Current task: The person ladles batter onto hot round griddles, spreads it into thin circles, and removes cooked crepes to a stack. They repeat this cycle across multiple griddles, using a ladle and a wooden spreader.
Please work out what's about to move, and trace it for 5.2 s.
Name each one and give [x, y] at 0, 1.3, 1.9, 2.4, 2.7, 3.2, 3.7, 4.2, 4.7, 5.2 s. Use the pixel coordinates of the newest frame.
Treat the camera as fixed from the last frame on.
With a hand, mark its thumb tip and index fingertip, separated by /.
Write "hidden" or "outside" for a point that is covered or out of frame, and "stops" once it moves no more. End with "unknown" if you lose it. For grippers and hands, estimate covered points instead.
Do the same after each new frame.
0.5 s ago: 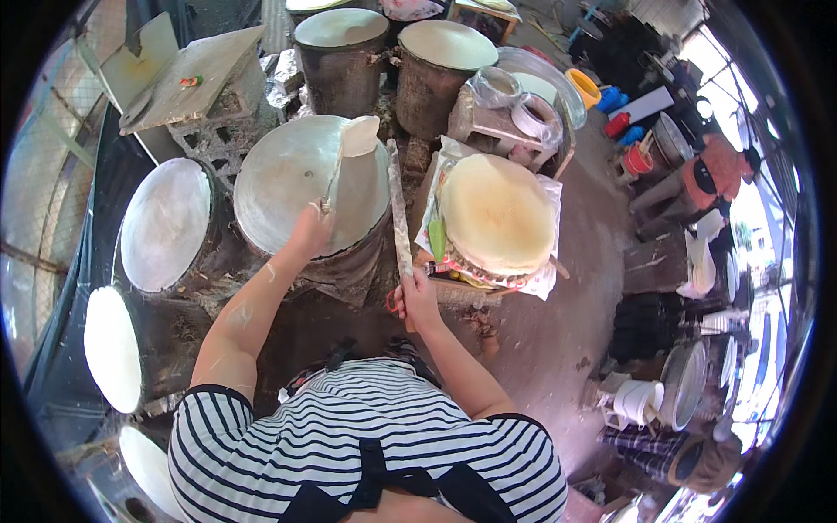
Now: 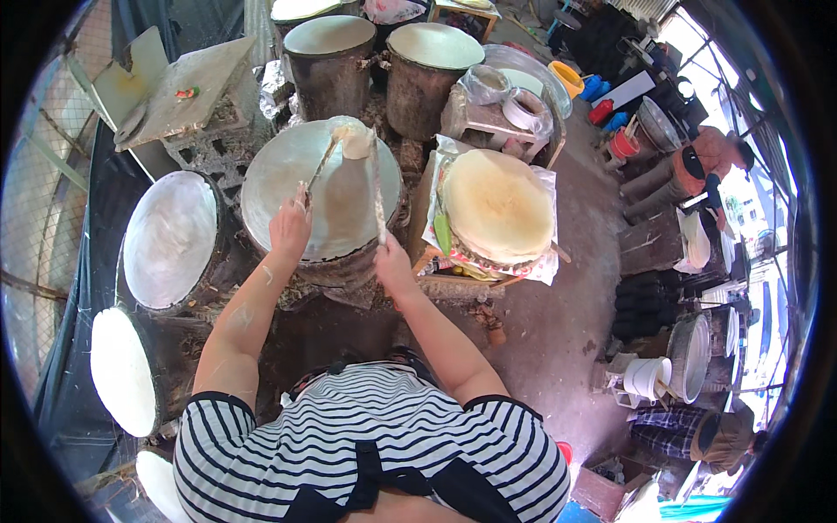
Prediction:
long-handled metal ladle: [328, 154] [245, 175] [238, 185] [228, 198] [222, 208] [207, 225] [198, 257] [204, 264] [196, 272] [208, 264]
long flat wooden spreader: [379, 209] [340, 174] [336, 171] [320, 178] [330, 168] [329, 171] [317, 183] [320, 221] [278, 270] [290, 270]
left hand: [309, 209]/[302, 186] [276, 228]/[277, 230] [270, 239]/[272, 242] [266, 250]/[270, 254] [265, 260]/[270, 265] [251, 274]/[256, 277] [246, 298]/[251, 303] [241, 310]/[245, 316] [225, 326]/[230, 332] [234, 319]/[239, 327]
right hand: [383, 248]/[382, 231] [362, 210]/[363, 199] [355, 202]/[355, 192] [346, 204]/[343, 196] [355, 193]/[348, 184] [355, 182]/[345, 174] [357, 177]/[343, 177] [341, 262]/[345, 265] [283, 296]/[279, 308] [304, 293]/[301, 310]

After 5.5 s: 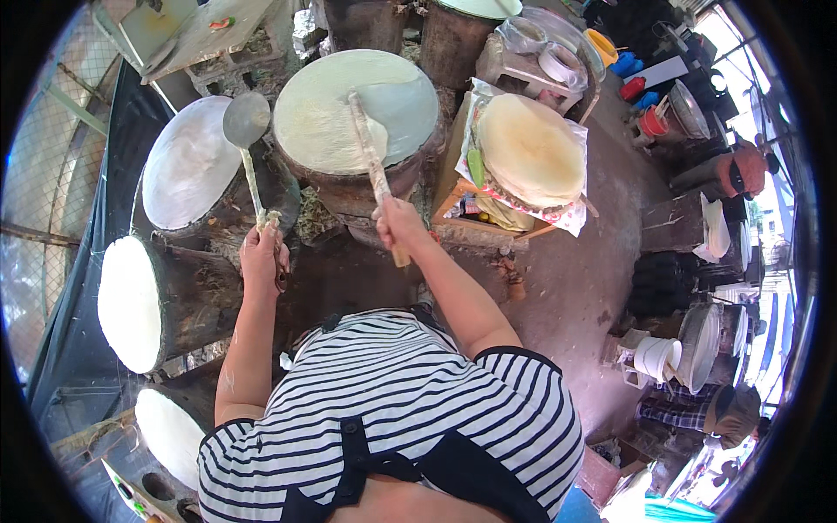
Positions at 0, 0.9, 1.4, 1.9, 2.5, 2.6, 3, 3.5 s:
long-handled metal ladle: [246, 160] [299, 138] [308, 138] [289, 139] [290, 134] [297, 131] stops
long flat wooden spreader: [377, 177] [409, 162] [404, 160] [421, 113] [428, 112] [412, 108] [433, 111] [417, 140]
left hand: [274, 221]/[276, 233] [327, 204]/[329, 216] [340, 201]/[343, 212] [320, 200]/[325, 207] [319, 191]/[323, 202] [325, 186]/[329, 197] [334, 188]/[337, 199] [325, 189]/[329, 202]
right hand: [380, 198]/[374, 218] [421, 182]/[421, 207] [435, 176]/[438, 184] [440, 135]/[441, 138] [436, 136]/[438, 123] [435, 143]/[438, 128] [438, 153]/[442, 133] [427, 176]/[432, 152]

